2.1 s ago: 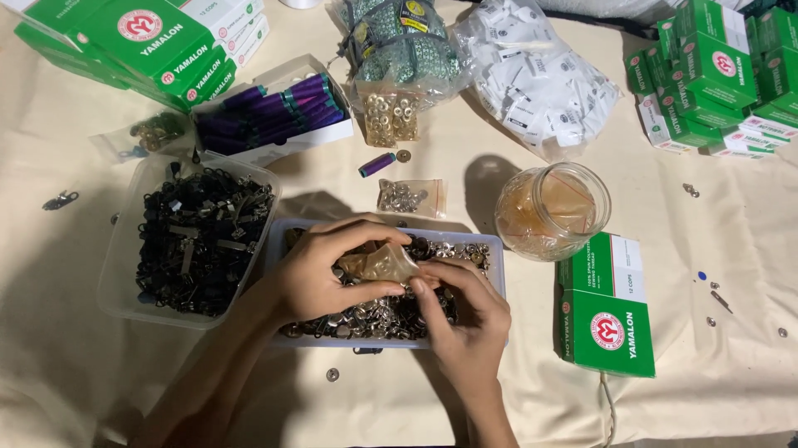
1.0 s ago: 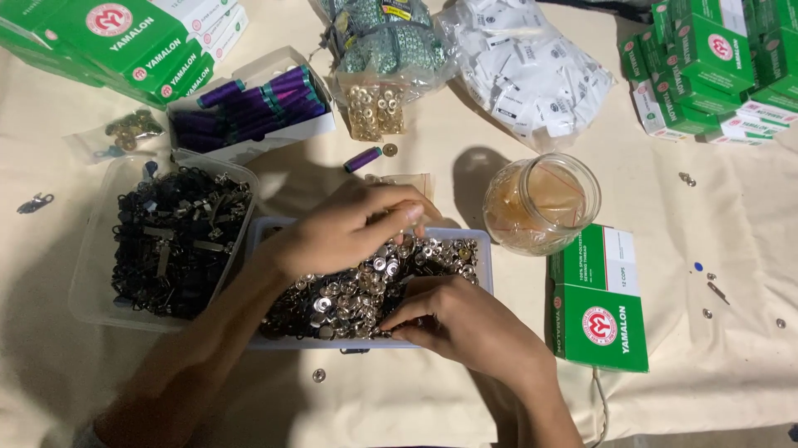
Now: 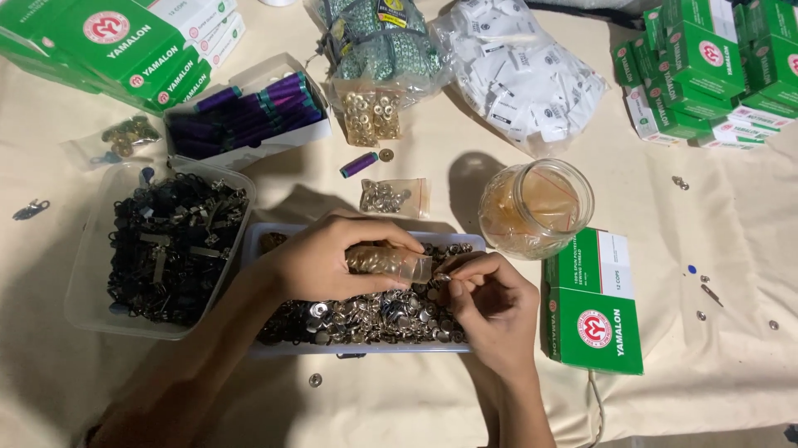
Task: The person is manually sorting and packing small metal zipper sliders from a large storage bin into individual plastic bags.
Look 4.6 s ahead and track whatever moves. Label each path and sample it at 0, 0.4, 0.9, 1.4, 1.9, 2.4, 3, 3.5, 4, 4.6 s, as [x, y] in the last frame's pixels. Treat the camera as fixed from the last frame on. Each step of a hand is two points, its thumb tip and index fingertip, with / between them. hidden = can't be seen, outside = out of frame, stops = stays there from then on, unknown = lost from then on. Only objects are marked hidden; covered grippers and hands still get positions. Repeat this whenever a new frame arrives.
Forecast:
small zip bag of gold metal pieces: [389, 264] [391, 267] [389, 241] [393, 243] [380, 234] [383, 233] [362, 219] [362, 212] [369, 243] [360, 228]
left hand: [404, 288]/[420, 254] [402, 296]/[420, 261] [397, 253]/[414, 242] [393, 240]/[419, 236] [382, 226]/[409, 229] [383, 227]/[409, 231] [382, 221]/[384, 205] [374, 211]/[383, 204] [398, 266]/[386, 230] [385, 246]/[377, 202]
right hand: [454, 278]/[457, 284] [441, 282]/[442, 276] [416, 304]/[414, 285] [427, 302]/[419, 277] [431, 302]/[412, 288] [417, 284]/[407, 270] [359, 293]/[350, 276] [322, 343]/[317, 298] [435, 299]/[422, 273] [395, 288]/[389, 261]

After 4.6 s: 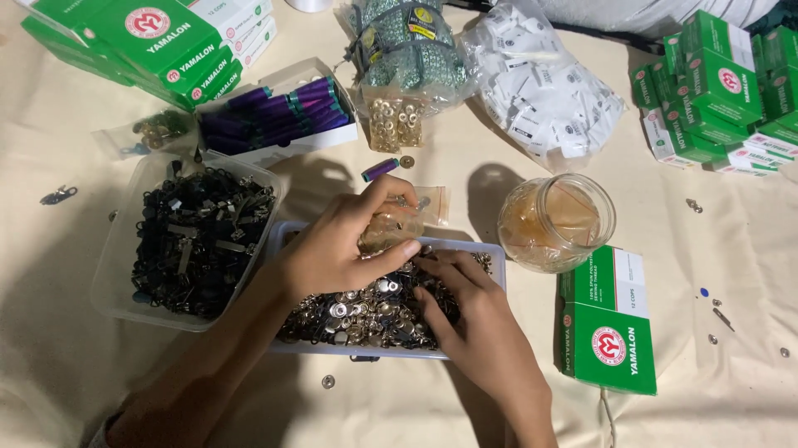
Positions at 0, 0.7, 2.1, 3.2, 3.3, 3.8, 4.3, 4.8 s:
small zip bag of gold metal pieces: [390, 229] [398, 243] [401, 232] [406, 245] [407, 236] [422, 151] [414, 150] [410, 146]
left hand: [414, 248]/[409, 205] [399, 261]/[414, 236] [416, 249]/[433, 221] [419, 236]/[425, 229] [416, 225]/[418, 220] [394, 204]/[395, 201] [406, 222]/[391, 217] [400, 226]/[391, 229]
right hand: [420, 291]/[413, 264] [426, 283]/[424, 261] [456, 255]/[464, 246] [433, 242]/[430, 233] [431, 223]/[428, 214] [439, 127]/[434, 122] [425, 128]/[434, 115] [384, 176]/[394, 191]

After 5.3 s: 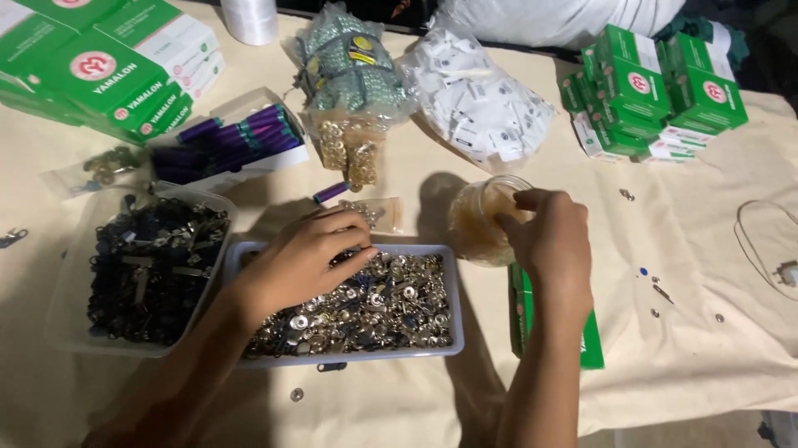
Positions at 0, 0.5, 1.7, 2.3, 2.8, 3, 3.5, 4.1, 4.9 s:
small clear empty zip bag: hidden [520, 265] [384, 287] [384, 328] [373, 317] [380, 291] [376, 288] [362, 282] [367, 295]
left hand: [369, 252]/[364, 256] [388, 288]/[390, 254] [350, 286]/[351, 273] [358, 306]/[369, 285] [346, 288]/[350, 271] [342, 280]/[345, 272] [340, 276]/[342, 274] [323, 270]/[328, 245] [350, 296]/[340, 298]
right hand: [500, 220]/[517, 201] [491, 246]/[504, 239] [392, 285]/[414, 313] [381, 297]/[386, 283] [398, 284]/[396, 281] [384, 298]/[383, 290] [388, 289]/[387, 290] [388, 293]/[391, 279] [390, 291]/[393, 280]

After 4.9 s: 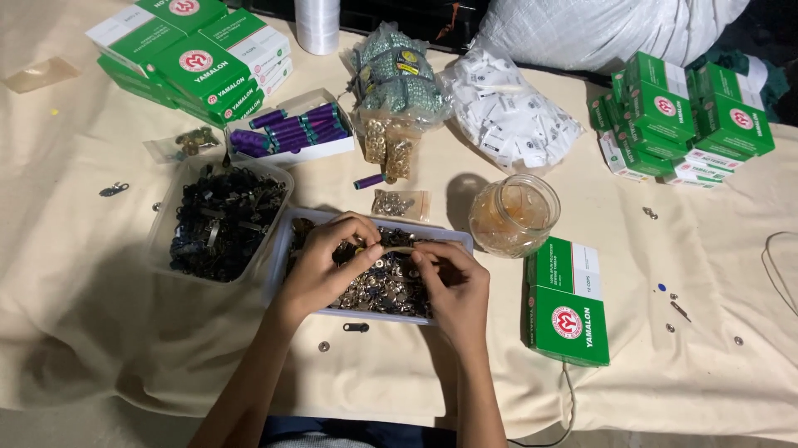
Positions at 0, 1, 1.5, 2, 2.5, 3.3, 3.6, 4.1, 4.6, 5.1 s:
small clear empty zip bag: [394, 251] [385, 254] [380, 259] [391, 255] [381, 260] [384, 260] [389, 265] [373, 199] [369, 204] [364, 199]
left hand: [381, 246]/[372, 250] [389, 250]/[402, 245] [394, 258]/[403, 250] [391, 253]/[407, 246] [390, 257]/[406, 245] [392, 259]/[411, 245] [397, 267]/[414, 250] [379, 202]/[391, 194] [376, 217]/[388, 181] [376, 208]/[385, 179]
right hand: [414, 253]/[417, 245] [412, 254]/[420, 254] [404, 259]/[416, 251] [403, 260]/[403, 255] [402, 269]/[403, 264] [405, 264]/[403, 260] [402, 277]/[405, 275] [409, 232]/[394, 191] [406, 250]/[397, 243] [393, 251]/[390, 247]

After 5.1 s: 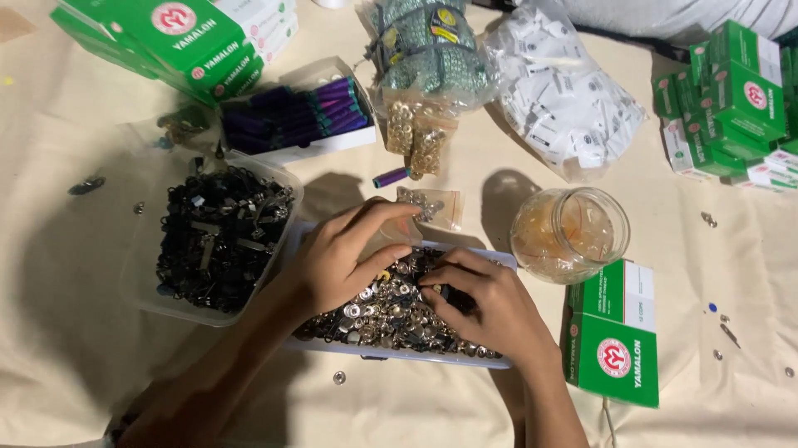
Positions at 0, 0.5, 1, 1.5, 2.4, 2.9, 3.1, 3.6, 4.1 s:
small clear empty zip bag: [393, 235] [379, 228] [400, 265] [402, 253] [371, 193] [365, 221] [358, 230] [388, 262] [384, 250]
left hand: [407, 247]/[420, 209] [387, 238]/[408, 188] [418, 273]/[434, 237] [410, 260]/[427, 229] [390, 210]/[396, 172] [382, 240]/[395, 195] [377, 236]/[384, 212] [402, 277]/[406, 255] [399, 251]/[390, 243]
right hand: [424, 292]/[420, 285] [405, 285]/[403, 288] [487, 303]/[473, 288] [473, 283]/[462, 280] [348, 283]/[348, 271] [348, 290]/[346, 270] [356, 285]/[352, 280] [444, 271]/[444, 270] [431, 281]/[416, 263]

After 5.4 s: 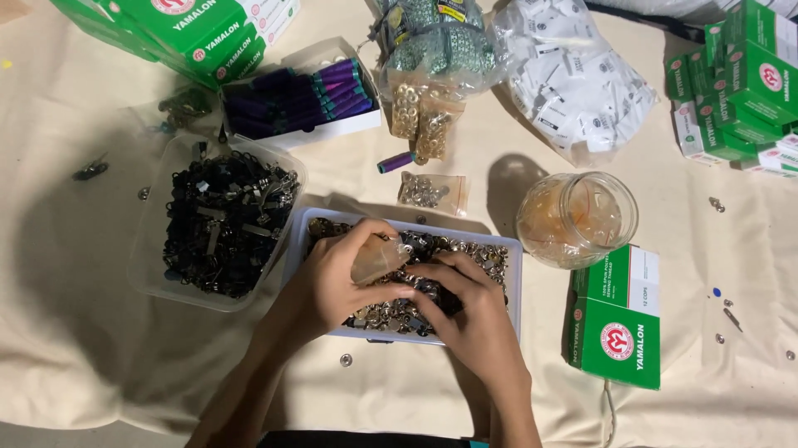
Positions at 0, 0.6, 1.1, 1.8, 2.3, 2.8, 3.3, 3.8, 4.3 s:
small clear empty zip bag: [378, 259] [366, 251] [376, 275] [368, 269] [367, 264] [352, 258] [347, 259] [375, 291] [364, 273]
left hand: [413, 293]/[393, 248] [390, 255]/[388, 237] [384, 271]/[391, 263] [370, 286]/[379, 266] [387, 270]/[381, 263] [375, 263]/[377, 249] [371, 264]/[367, 255] [394, 284]/[395, 282] [384, 268]/[382, 269]
right hand: [411, 291]/[407, 270] [396, 308]/[412, 260] [434, 274]/[421, 259] [431, 275]/[421, 256] [392, 304]/[396, 276] [429, 297]/[423, 263] [370, 304]/[373, 289] [404, 295]/[414, 280] [413, 299]/[394, 295]

